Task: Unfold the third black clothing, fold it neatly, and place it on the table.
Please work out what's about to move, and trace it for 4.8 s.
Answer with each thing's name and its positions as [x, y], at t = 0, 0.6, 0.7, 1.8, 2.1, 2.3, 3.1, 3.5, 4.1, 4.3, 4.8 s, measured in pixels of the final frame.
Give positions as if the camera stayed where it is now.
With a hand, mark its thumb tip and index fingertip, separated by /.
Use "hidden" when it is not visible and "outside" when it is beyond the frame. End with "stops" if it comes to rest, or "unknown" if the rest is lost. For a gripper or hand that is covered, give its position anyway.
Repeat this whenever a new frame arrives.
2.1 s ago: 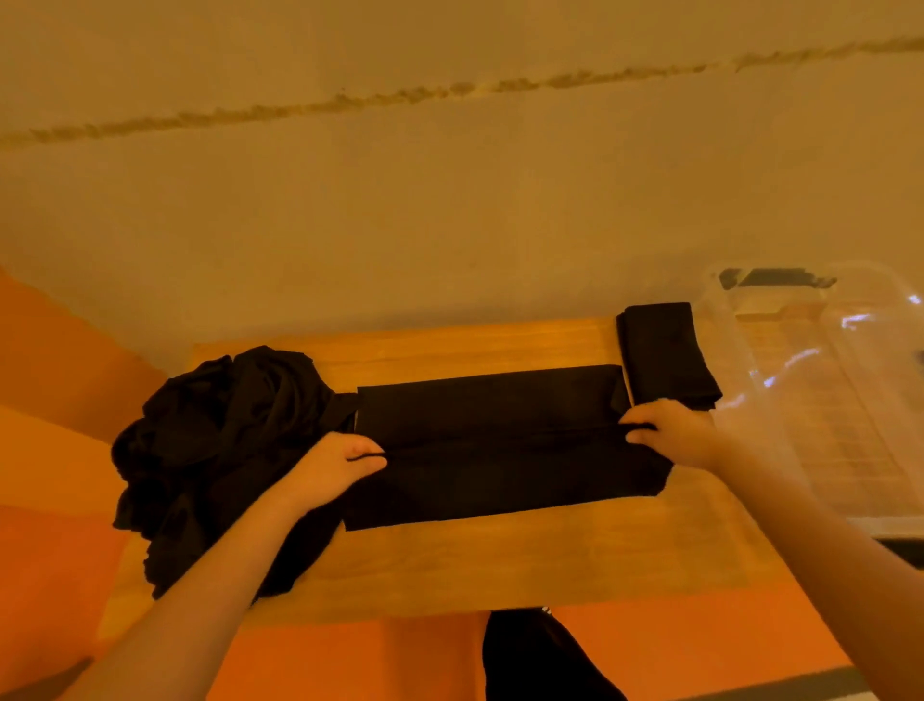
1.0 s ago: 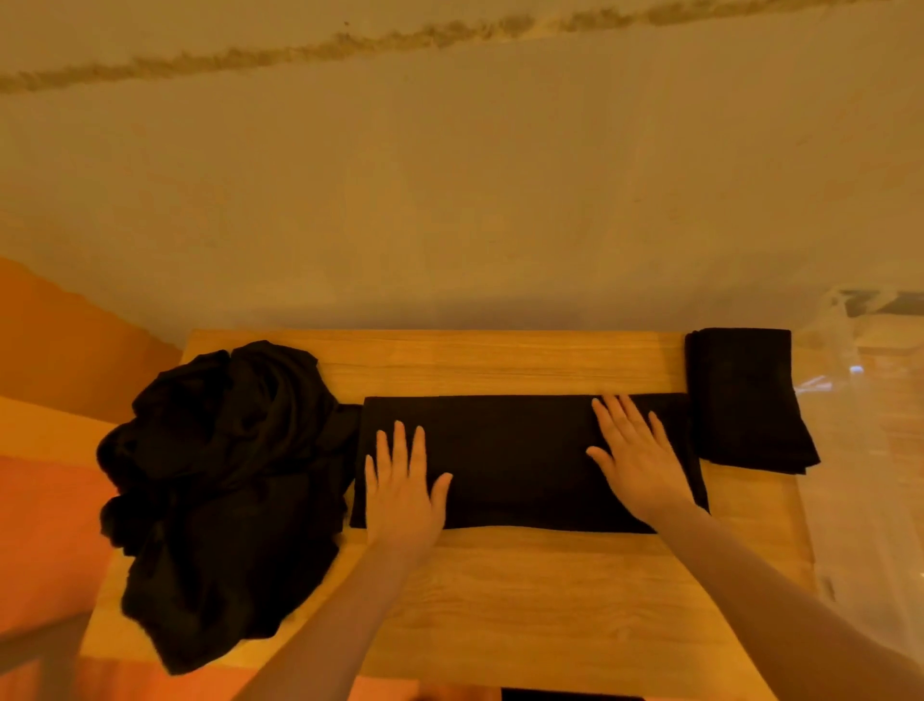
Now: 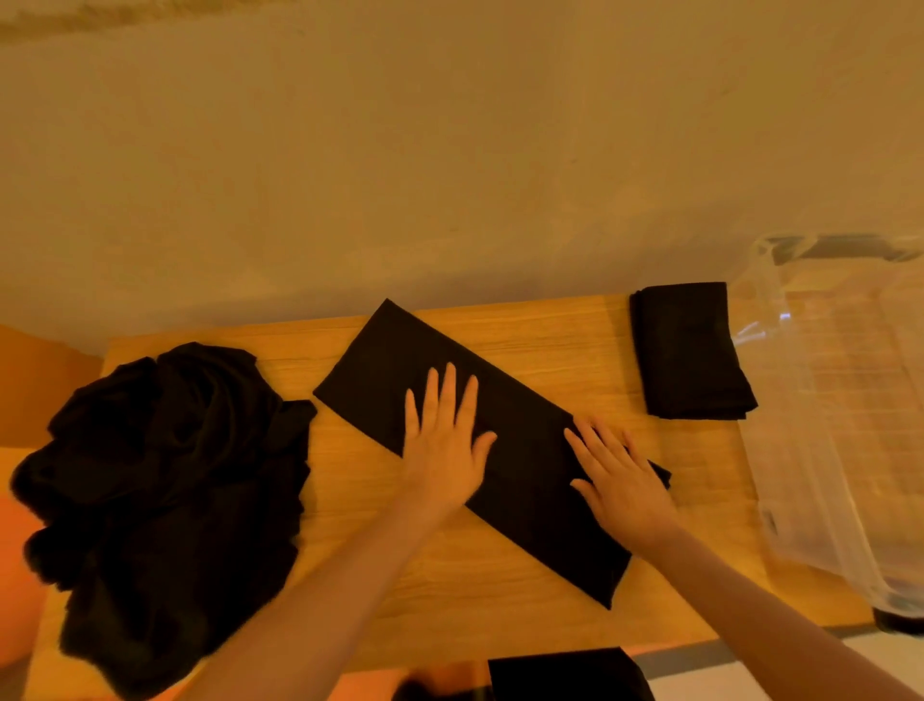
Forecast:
black folded garment: [498, 448] [478, 451] [481, 458] [485, 483] [478, 507] [484, 543] [471, 446] [475, 434] [473, 422] [473, 420] [468, 415]
left hand: [490, 427]/[470, 373] [502, 542]/[495, 471] [519, 601]/[506, 538] [491, 648]/[518, 613] [479, 620]/[487, 621] [455, 629]/[471, 644] [407, 369]/[413, 376] [412, 368]/[418, 374] [397, 349]/[398, 357] [396, 350]/[387, 350] [454, 405]/[422, 361]
right hand: [577, 464]/[579, 425] [566, 553]/[557, 506] [572, 566]/[561, 516] [602, 667]/[570, 636] [575, 614]/[559, 589] [565, 617]/[549, 612] [496, 360]/[486, 358] [501, 341]/[494, 339] [495, 324]/[499, 325] [494, 322]/[506, 321] [476, 383]/[486, 336]

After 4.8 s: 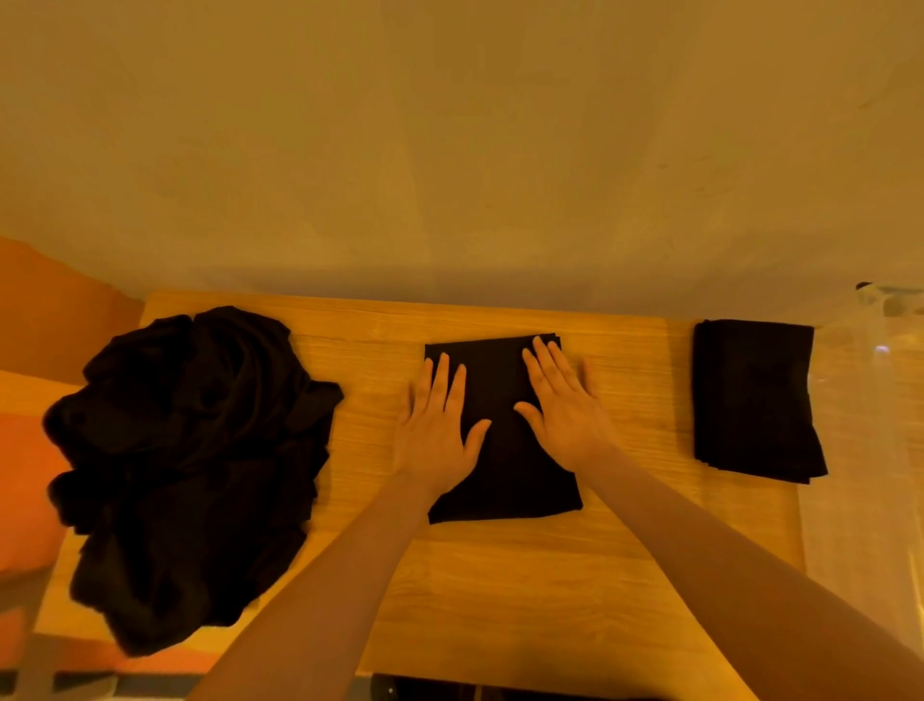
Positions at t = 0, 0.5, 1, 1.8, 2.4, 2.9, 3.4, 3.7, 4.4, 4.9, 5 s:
black folded garment: [500, 428] [500, 428] [500, 428] [506, 445] [495, 416] [497, 415] [498, 413] [492, 415] [513, 416] [586, 363] [598, 362]
left hand: [487, 417]/[458, 362] [479, 513]/[473, 454] [464, 552]/[470, 483] [444, 441]/[458, 436] [428, 396]/[431, 389] [425, 385]/[422, 384] [486, 431]/[461, 380] [480, 424]/[455, 369] [503, 368]/[484, 370] [590, 307]/[616, 318] [602, 304]/[630, 313]
right hand: [514, 398]/[531, 346] [521, 454]/[530, 402] [549, 526]/[549, 482] [579, 429]/[560, 417] [561, 370]/[553, 351] [556, 366]/[563, 358] [523, 424]/[533, 375] [505, 414]/[523, 370] [554, 443]/[560, 397] [649, 398]/[600, 377] [686, 422]/[619, 386]

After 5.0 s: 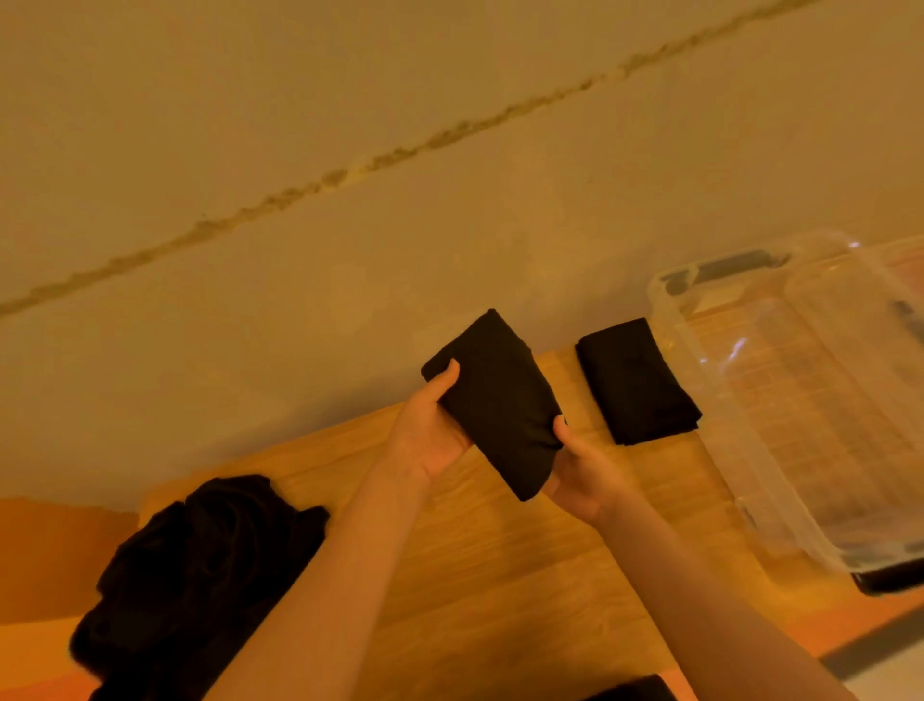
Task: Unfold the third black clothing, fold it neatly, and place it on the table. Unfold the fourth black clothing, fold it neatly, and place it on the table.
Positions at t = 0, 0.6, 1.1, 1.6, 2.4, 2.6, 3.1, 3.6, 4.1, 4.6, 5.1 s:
black folded garment: [500, 400] [622, 387] [642, 379] [616, 369] stops
black sleeveless top: hidden hidden hidden hidden hidden hidden hidden [178, 555] [185, 564] [68, 577] outside
left hand: [464, 362]/[486, 361] [592, 347]/[588, 339] [616, 334]/[601, 318] [603, 369]/[580, 339] [627, 391]/[612, 343] [629, 391]/[610, 346] [483, 450]/[458, 430] [211, 612]/[180, 586] [181, 657]/[162, 626] outside outside
right hand: [546, 415]/[517, 411] [676, 417]/[673, 403] [686, 417]/[693, 413] [697, 437]/[703, 439] [627, 373]/[640, 346] [633, 382]/[641, 356] [499, 416]/[504, 377] [235, 588]/[227, 532] [230, 560]/[232, 554] [25, 450]/[27, 486] outside

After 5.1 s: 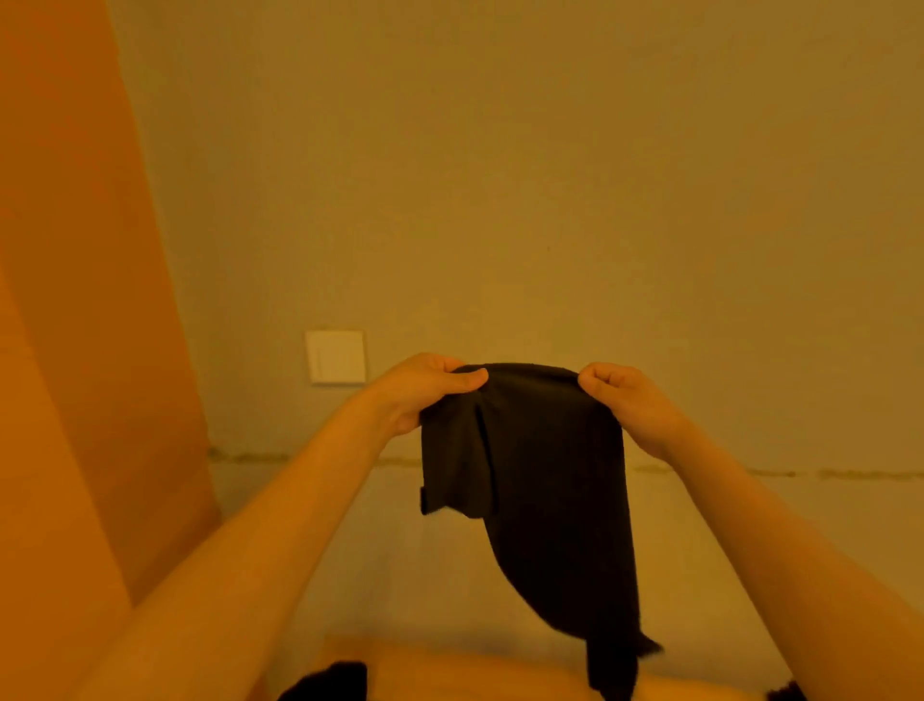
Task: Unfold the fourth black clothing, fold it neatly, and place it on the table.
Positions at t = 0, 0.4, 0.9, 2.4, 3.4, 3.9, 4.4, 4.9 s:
black sleeveless top: [546, 489] [541, 474] [508, 437] [556, 440] [532, 446] [547, 438] [542, 436] [537, 454]
left hand: [485, 377]/[489, 387] [570, 311]/[578, 319] [520, 299]/[524, 300] [441, 293]/[446, 296] [371, 314]/[342, 307] [350, 259]/[327, 264] [347, 243]/[327, 255] [359, 264]/[345, 278]
right hand: [575, 374]/[576, 399] [622, 334]/[579, 314] [560, 333]/[522, 332] [735, 328]/[700, 328] [771, 315]/[802, 319] [761, 274]/[833, 270] [772, 256]/[808, 277] [761, 267]/[754, 266]

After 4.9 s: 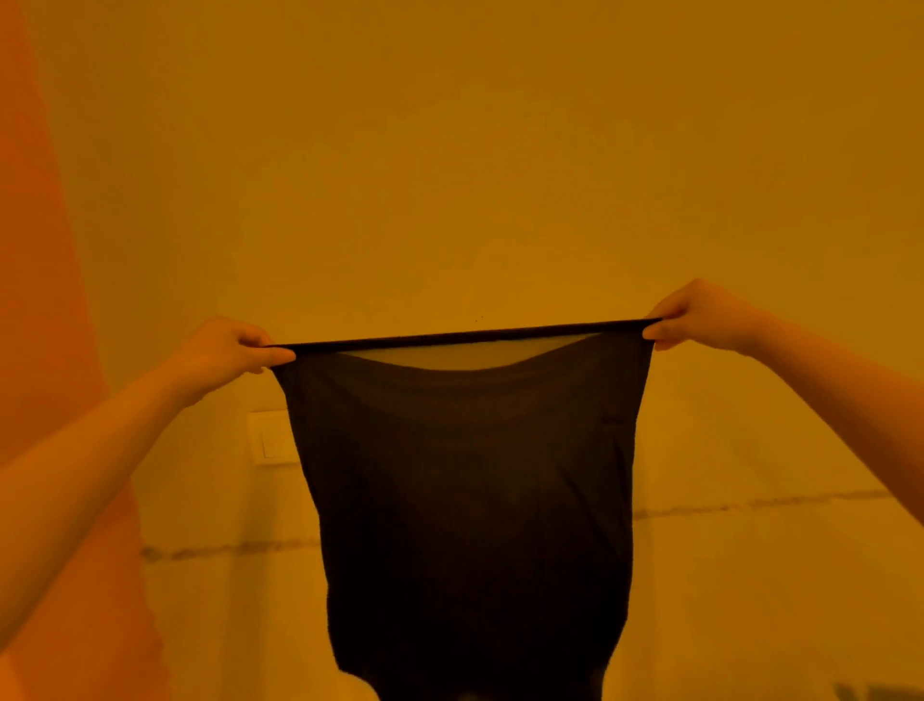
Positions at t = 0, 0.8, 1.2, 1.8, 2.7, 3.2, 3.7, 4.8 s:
black sleeveless top: [474, 520] [497, 569] [519, 591] [573, 546] outside outside outside outside
left hand: [293, 353]/[279, 367] [326, 384]/[314, 389] [346, 419]/[354, 408] [386, 394]/[386, 391] outside outside outside outside
right hand: [645, 331]/[639, 331] [668, 365]/[668, 368] [696, 404]/[678, 386] [691, 373]/[690, 369] outside outside unknown

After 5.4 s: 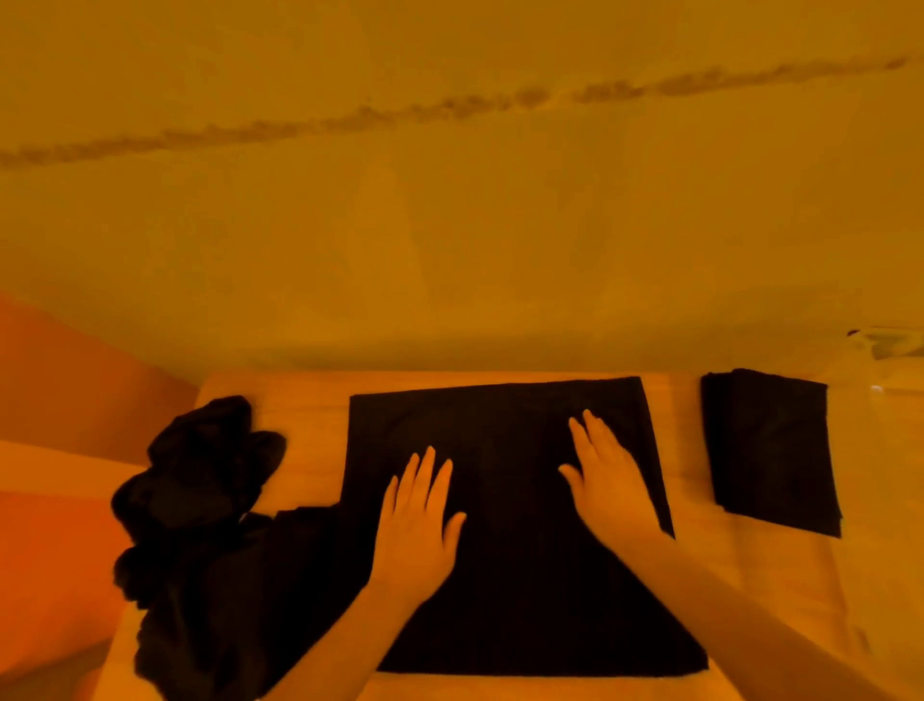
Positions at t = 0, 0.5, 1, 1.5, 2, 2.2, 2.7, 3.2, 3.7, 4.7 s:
black sleeveless top: [513, 523] [513, 523] [513, 523] [528, 549] [548, 572] [539, 564] [539, 564] [539, 564] [539, 564] [541, 633]
left hand: [460, 515]/[445, 472] [466, 525]/[442, 486] [432, 607]/[414, 560] [375, 665]/[349, 645] [341, 693]/outside [425, 682]/[418, 631] [482, 531]/[463, 477] [446, 466]/[427, 422] outside/[401, 645] [291, 666]/[310, 649]
right hand: [561, 458]/[574, 411] [588, 499]/[603, 450] [617, 560]/[629, 518] [713, 668]/[726, 663] outside [674, 676]/[694, 620] [595, 512]/[614, 460] [587, 455]/[605, 408] outside/[663, 663] outside

